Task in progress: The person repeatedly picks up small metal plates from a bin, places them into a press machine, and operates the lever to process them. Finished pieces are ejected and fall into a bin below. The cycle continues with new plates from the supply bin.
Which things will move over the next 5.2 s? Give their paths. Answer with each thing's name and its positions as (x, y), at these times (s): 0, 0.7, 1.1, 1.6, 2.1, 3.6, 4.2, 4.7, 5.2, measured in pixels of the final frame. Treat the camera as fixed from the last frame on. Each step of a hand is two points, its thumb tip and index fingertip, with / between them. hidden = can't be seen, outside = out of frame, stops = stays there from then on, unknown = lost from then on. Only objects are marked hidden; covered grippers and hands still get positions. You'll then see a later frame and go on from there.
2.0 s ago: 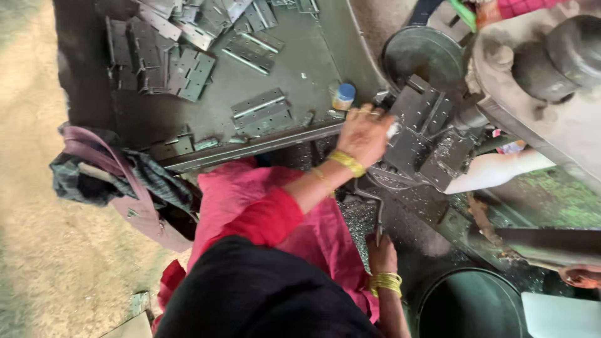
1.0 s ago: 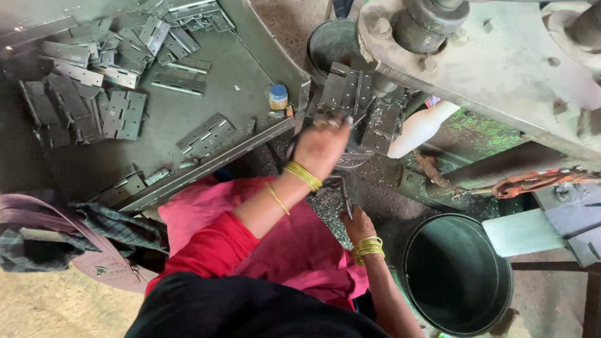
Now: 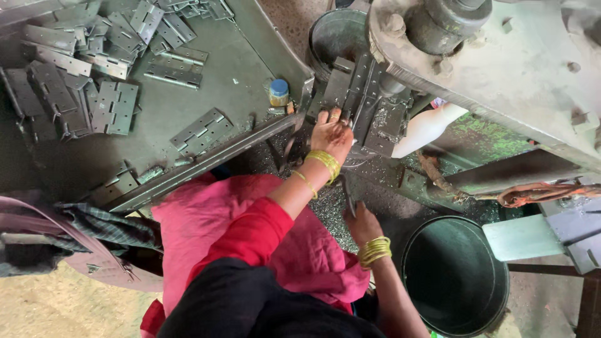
steel hinge plate: (355, 101) (364, 96) (374, 86) (352, 146) (345, 121) (357, 85) hidden hidden hidden
steel hinge plate: (202, 131) (202, 131) (202, 131) (202, 131) (202, 131) (202, 131) (190, 121) (187, 134) (184, 131)
left hand: (344, 136)/(344, 135) (351, 121)/(349, 106) (355, 103)/(352, 88) (344, 148)/(351, 144) (339, 145)/(338, 129) (348, 105)/(342, 84) (201, 131)/(179, 111) (198, 151)/(157, 117) (188, 137)/(157, 106)
right hand: (341, 211)/(351, 211) (342, 210)/(348, 212) (340, 210)/(350, 211) (362, 192)/(372, 180) (339, 203)/(355, 187) (338, 215)/(345, 216) (339, 215)/(349, 217) (341, 215)/(352, 215) (339, 211)/(347, 210)

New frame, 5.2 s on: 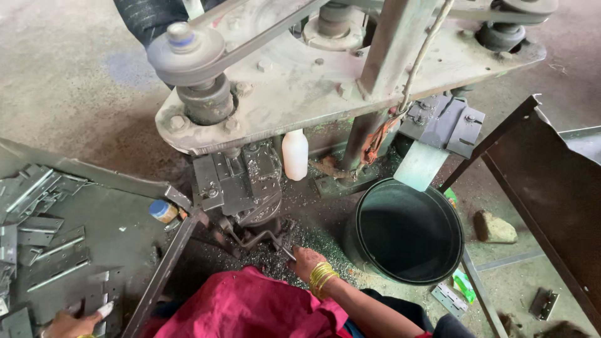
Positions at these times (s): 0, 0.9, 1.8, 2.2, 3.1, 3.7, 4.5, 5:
bent metal lever handle: (272, 238) (272, 225) (280, 236) (275, 224) (267, 236) (270, 237) (276, 232) (278, 239)
steel hinge plate: (94, 300) (230, 182) (234, 174) (226, 163) (216, 177) (230, 173) (232, 173) (228, 170)
left hand: (110, 299)/(64, 293) (245, 211)/(241, 190) (241, 194)/(239, 192) (234, 186)/(232, 183) (230, 203)/(226, 189) (247, 183)/(247, 179) (236, 192)/(228, 177) (235, 189)/(233, 180)
right hand: (287, 262)/(295, 255) (282, 245)/(292, 234) (290, 260)/(300, 255) (287, 256)/(296, 249) (284, 251)/(290, 238) (273, 244)/(278, 232) (288, 252)/(298, 247) (291, 255)/(300, 251)

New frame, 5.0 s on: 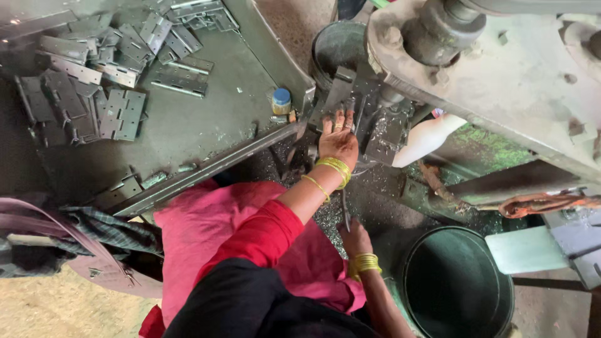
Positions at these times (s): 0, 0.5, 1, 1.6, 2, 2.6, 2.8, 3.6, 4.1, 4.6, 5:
bent metal lever handle: (343, 200) (345, 190) (355, 181) (355, 181) (355, 181) (355, 181) (359, 178) (343, 195) stops
steel hinge plate: (358, 113) (360, 96) hidden hidden hidden hidden hidden hidden hidden hidden hidden
steel hinge plate: (179, 84) (179, 84) (179, 84) (194, 102) (276, 142) (351, 140) (354, 116) (359, 111) (357, 110) (360, 100) (365, 86)
left hand: (347, 134)/(348, 123) (352, 118)/(349, 99) (309, 128)/(312, 113) (201, 122)/(197, 104) (282, 158)/(281, 147) (335, 136)/(335, 128) (346, 141)/(346, 129) (346, 145)/(347, 132) (349, 137)/(348, 122) (354, 130)/(353, 116) (361, 116)/(360, 104)
right hand: (341, 221)/(349, 222) (339, 224)/(349, 225) (366, 220)/(373, 212) (374, 184)/(380, 174) (300, 190)/(314, 161) (359, 165)/(380, 136) (372, 187)/(378, 175) (343, 219)/(352, 222) stops

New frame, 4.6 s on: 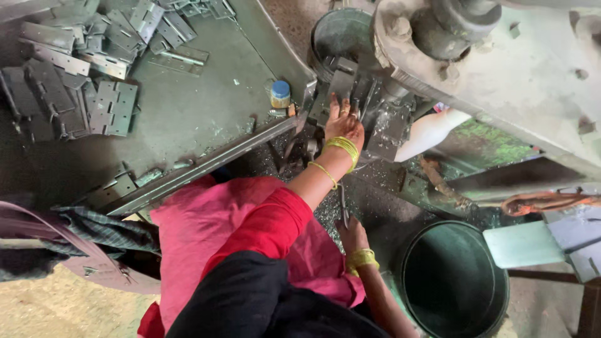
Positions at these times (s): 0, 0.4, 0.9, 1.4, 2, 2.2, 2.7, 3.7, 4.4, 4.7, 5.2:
bent metal lever handle: (342, 195) (341, 196) (349, 187) (350, 191) (353, 194) (348, 187) (347, 192) (340, 203) (348, 179) stops
steel hinge plate: (365, 100) (371, 86) (374, 128) (375, 137) (355, 131) (355, 123) (358, 115) (363, 89) hidden hidden hidden
steel hinge plate: (112, 191) (112, 191) (112, 191) (112, 191) (112, 191) (112, 191) (112, 191) (112, 191) (99, 191) (126, 160) (131, 145)
left hand: (355, 129)/(354, 114) (363, 115)/(362, 102) (365, 138)/(367, 128) (359, 148)/(367, 129) (355, 159)/(360, 149) (344, 148)/(346, 139) (345, 136)/(343, 136) (357, 107)/(353, 86) (97, 183)/(87, 159) (135, 163)/(101, 143) (140, 158)/(104, 138)
right hand: (339, 220)/(349, 223) (340, 218)/(349, 221) (369, 195)/(377, 189) (350, 201)/(359, 193) (350, 201)/(360, 192) (348, 206)/(356, 196) (340, 220)/(346, 221) (342, 215)/(350, 215) (378, 186)/(383, 182) (372, 185)/(378, 183) (371, 192)/(377, 186)

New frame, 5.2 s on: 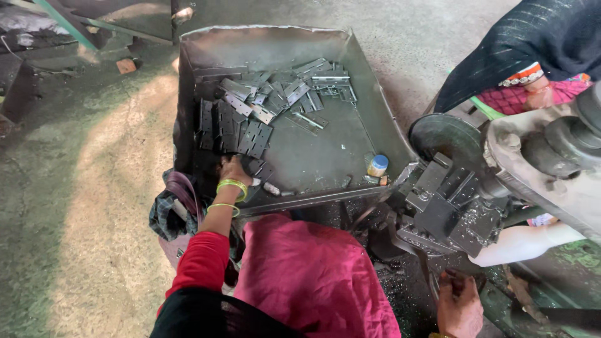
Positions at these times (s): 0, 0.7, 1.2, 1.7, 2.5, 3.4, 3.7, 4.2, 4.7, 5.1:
bent metal lever handle: (423, 258) (423, 258) (420, 263) (408, 273) (409, 276) (420, 260) (427, 262) (423, 267) (411, 268) (411, 265)
steel hinge plate: (255, 170) (412, 178) (443, 200) (443, 202) (457, 186) (459, 182) (444, 217) (450, 198) (453, 189) (448, 187)
left hand: (252, 182)/(236, 162) (379, 198)/(387, 191) (420, 229)/(424, 219) (423, 213)/(423, 213) (433, 202)/(433, 196) (456, 219)/(445, 184) (417, 238)/(423, 220) (435, 222)/(433, 218) (434, 211)/(435, 206) (432, 209)/(428, 207)
right hand: (443, 275)/(450, 272) (438, 269)/(446, 267) (419, 281)/(431, 272) (399, 297)/(409, 304) (398, 302)/(404, 306) (435, 276)/(452, 275) (426, 280)/(440, 275) (420, 284)/(434, 275) (400, 294)/(409, 296) (399, 295)/(407, 301)

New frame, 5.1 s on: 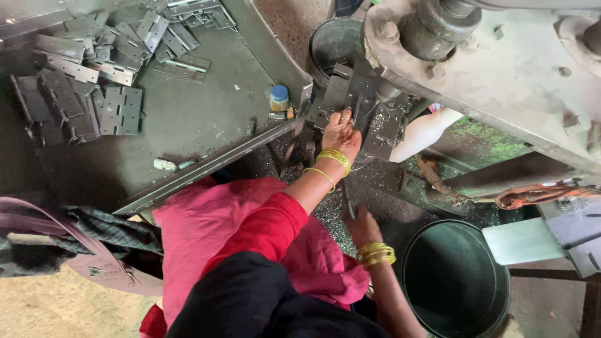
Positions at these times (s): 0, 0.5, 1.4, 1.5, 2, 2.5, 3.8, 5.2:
bent metal lever handle: (345, 190) (342, 197) (351, 189) (351, 189) (351, 189) (355, 200) (339, 198) (350, 202)
steel hinge plate: (121, 111) (121, 111) (121, 111) (114, 119) (198, 115) (352, 145) (350, 125) (364, 115)
left hand: (348, 133)/(345, 131) (352, 123)/(353, 103) (241, 137)/(243, 118) (172, 125)/(159, 110) (194, 121)/(194, 121) (351, 166)/(343, 154) (344, 150)/(343, 148) (355, 135)/(354, 120)
right hand: (340, 220)/(349, 222) (341, 220)/(350, 222) (385, 204)/(392, 198) (386, 200)/(393, 195) (375, 193)/(381, 190) (363, 200)/(375, 187) (341, 221)/(350, 225) (343, 225)/(352, 229)

